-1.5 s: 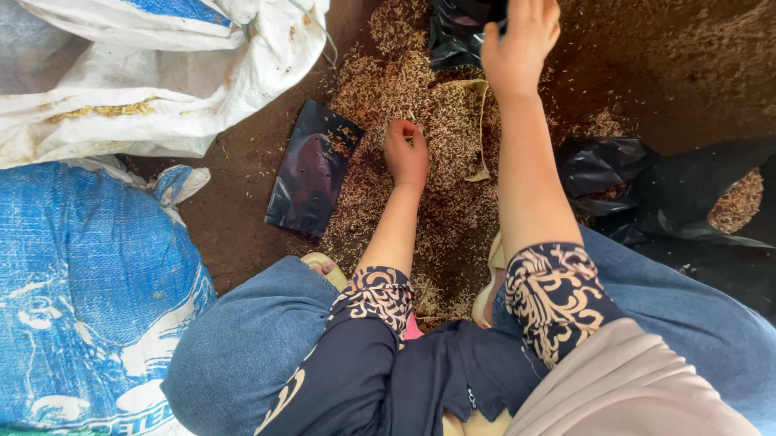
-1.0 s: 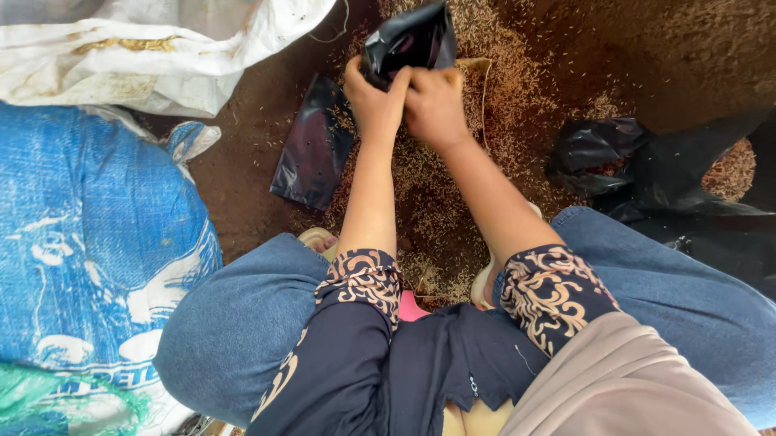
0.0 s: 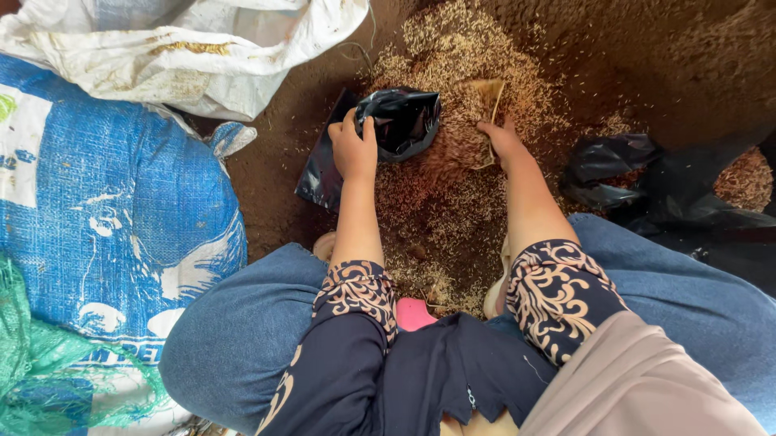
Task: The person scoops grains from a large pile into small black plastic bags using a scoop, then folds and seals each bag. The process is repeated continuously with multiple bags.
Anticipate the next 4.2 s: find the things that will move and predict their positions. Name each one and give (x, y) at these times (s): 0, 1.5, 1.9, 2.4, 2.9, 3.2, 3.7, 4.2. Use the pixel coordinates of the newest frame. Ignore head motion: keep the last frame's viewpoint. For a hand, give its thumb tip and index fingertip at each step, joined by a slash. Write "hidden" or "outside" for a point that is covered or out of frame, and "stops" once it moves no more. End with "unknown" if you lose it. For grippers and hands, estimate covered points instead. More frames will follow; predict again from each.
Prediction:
open black plastic bag: (399, 122) (406, 124) (419, 127) (381, 153) (392, 159) (408, 145) (424, 137) (434, 133)
yellow plastic scoop: (475, 121) (463, 129) (479, 110) (418, 124) (527, 103) stops
left hand: (369, 119)/(353, 110) (418, 137)/(415, 119) (436, 145)/(423, 146) (383, 165)/(369, 163) (375, 155)/(365, 154) (378, 136)/(372, 140) (402, 136)/(377, 136) (395, 114)/(392, 110)
right hand: (479, 126)/(504, 121) (504, 101)/(501, 119) (477, 94)/(522, 75) (404, 122)/(440, 79) (433, 140)/(448, 131) (450, 128)/(453, 120) (467, 119)/(471, 98) (471, 111)/(475, 111)

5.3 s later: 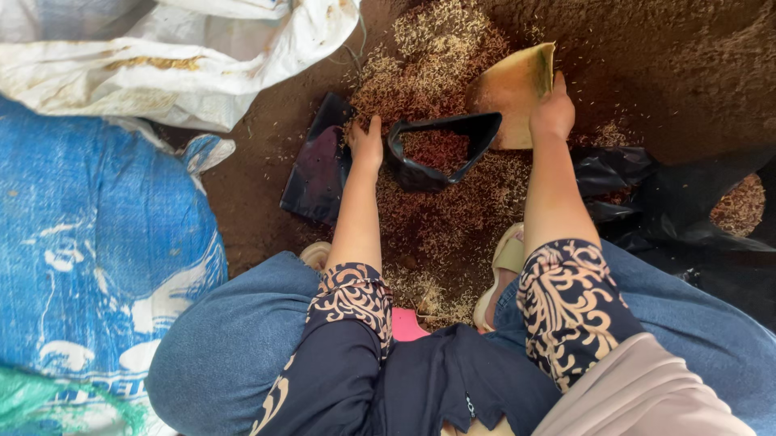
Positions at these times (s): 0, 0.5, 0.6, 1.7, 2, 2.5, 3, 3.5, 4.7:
open black plastic bag: (439, 150) (439, 150) (439, 150) (439, 150) (439, 150) (430, 144) (444, 147) (429, 136) (448, 137)
yellow plastic scoop: (514, 94) (499, 53) (494, 56) (517, 61) (516, 78) (477, 114) (546, 82) (518, 112) (518, 112)
stack of flat black plastic bags: (316, 162) (316, 162) (316, 162) (315, 158) (312, 177) stops
left hand: (377, 115)/(353, 121) (416, 109)/(371, 106) (426, 109)/(381, 104) (354, 181)/(322, 162) (392, 139)/(361, 134) (415, 125)/(397, 110) (411, 126)/(415, 102) (393, 107)/(384, 108) (409, 195)/(395, 187)
right hand: (545, 109)/(558, 85) (522, 79)/(537, 39) (518, 79)/(532, 43) (532, 63)/(545, 57) (538, 75)/(566, 43) (461, 129)/(507, 71) (545, 82)/(610, 63) (471, 134)/(478, 135) (482, 158)/(485, 158)

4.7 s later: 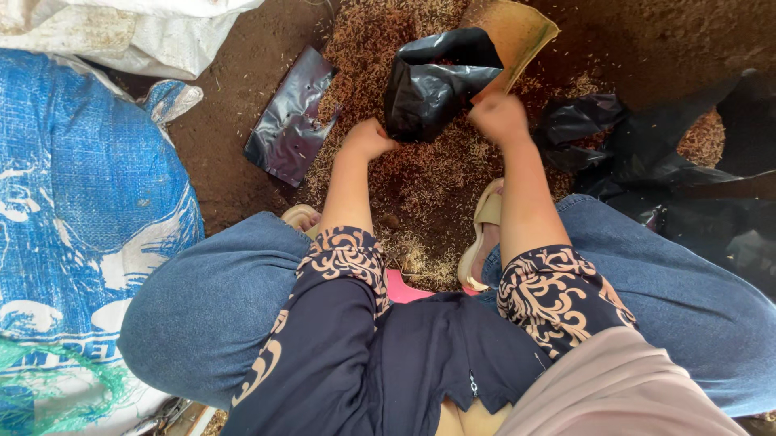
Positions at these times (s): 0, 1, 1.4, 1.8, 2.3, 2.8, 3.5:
open black plastic bag: (434, 82) (434, 82) (436, 96) (439, 91) (446, 88) (437, 89) (415, 79)
left hand: (396, 147)/(381, 140) (374, 99)/(368, 86) (412, 84)/(421, 78) (420, 109)/(424, 108) (421, 87)/(412, 64) (406, 58)/(400, 62) (403, 83)/(389, 68)
right hand: (471, 107)/(474, 107) (501, 89)/(500, 90) (448, 83)/(433, 85) (427, 112)/(437, 117) (411, 117)/(420, 120) (459, 82)/(467, 80) (433, 49)/(433, 45)

